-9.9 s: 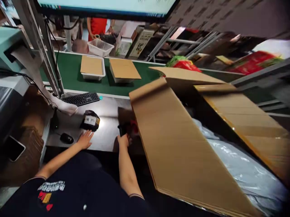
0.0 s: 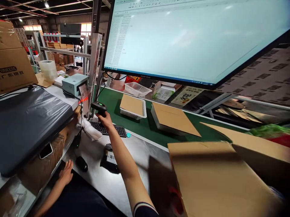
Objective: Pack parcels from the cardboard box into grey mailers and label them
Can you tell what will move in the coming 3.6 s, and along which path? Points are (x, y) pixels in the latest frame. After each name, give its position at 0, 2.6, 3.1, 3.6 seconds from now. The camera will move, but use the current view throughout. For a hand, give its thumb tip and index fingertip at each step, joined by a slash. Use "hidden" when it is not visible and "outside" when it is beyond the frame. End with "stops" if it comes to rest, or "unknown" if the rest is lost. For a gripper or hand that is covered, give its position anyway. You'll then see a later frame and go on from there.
grey plastic mailer: hidden (125, 129) (136, 165) (137, 169)
black barcode scanner: (100, 110) (145, 182) stops
left hand: (73, 176)/(74, 163) (148, 152)/(135, 146) (150, 175)/(150, 175) (143, 182)/(144, 175)

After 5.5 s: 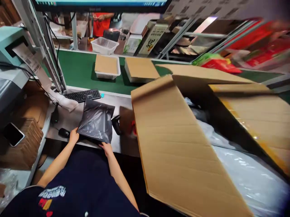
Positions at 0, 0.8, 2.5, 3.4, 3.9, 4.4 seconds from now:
grey plastic mailer: (97, 121) (99, 126) (98, 128) (96, 124) stops
left hand: (79, 132)/(80, 126) (82, 152)/(79, 153) (74, 139)/(81, 134) (80, 124)/(78, 129) (80, 119)/(80, 122) (97, 126)/(94, 117)

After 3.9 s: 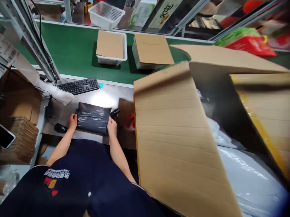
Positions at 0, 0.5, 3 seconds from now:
grey plastic mailer: (93, 118) (93, 118) (99, 123)
white shipping label: (8, 51) (8, 51) outside
left hand: (76, 115)/(76, 117) (93, 122)/(90, 111) outside/(1, 40)
right hand: (110, 117)/(109, 123) (94, 120)/(96, 113) unknown

